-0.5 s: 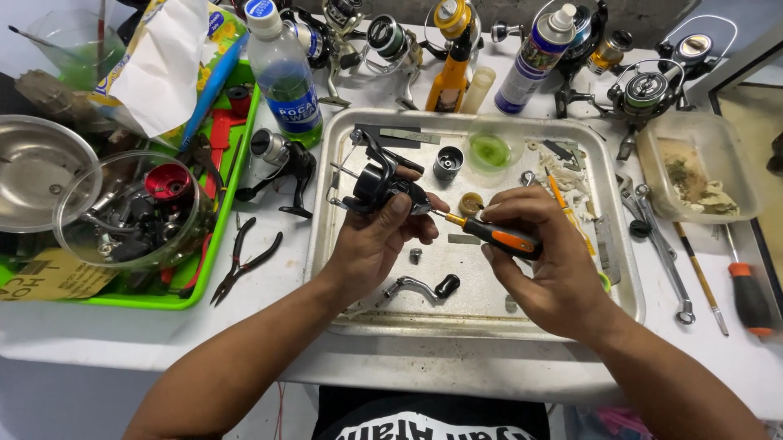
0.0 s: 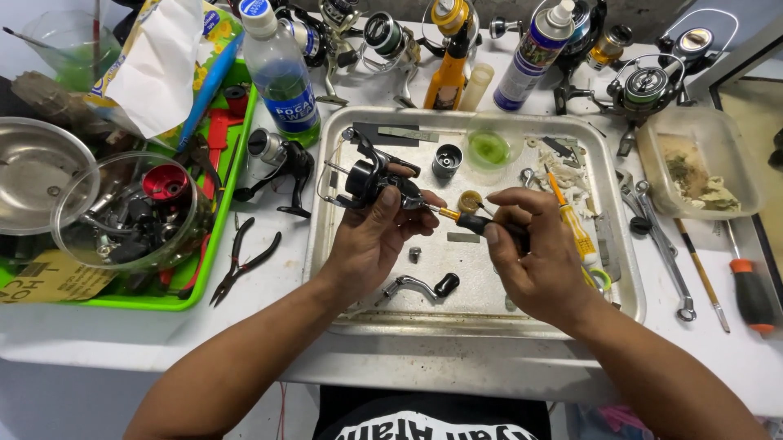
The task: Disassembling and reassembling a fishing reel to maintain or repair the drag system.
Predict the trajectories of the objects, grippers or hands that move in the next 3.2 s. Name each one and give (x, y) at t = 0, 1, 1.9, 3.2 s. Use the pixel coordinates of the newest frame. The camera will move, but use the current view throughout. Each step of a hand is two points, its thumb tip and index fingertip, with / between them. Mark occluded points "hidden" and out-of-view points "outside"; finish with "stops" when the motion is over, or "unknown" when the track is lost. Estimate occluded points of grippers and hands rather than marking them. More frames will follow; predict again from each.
black spinning fishing reel: (377, 183) (374, 181) (326, 153) (280, 143)
small black and orange screwdriver: (485, 226) (481, 234) (534, 224) (358, 218)
left hand: (390, 191)/(409, 172) (387, 188)/(409, 173) (327, 159)/(366, 150) (288, 157)/(323, 143)
right hand: (498, 228)/(498, 200) (490, 248)/(490, 217) (536, 193)/(523, 213) (359, 222)/(356, 211)

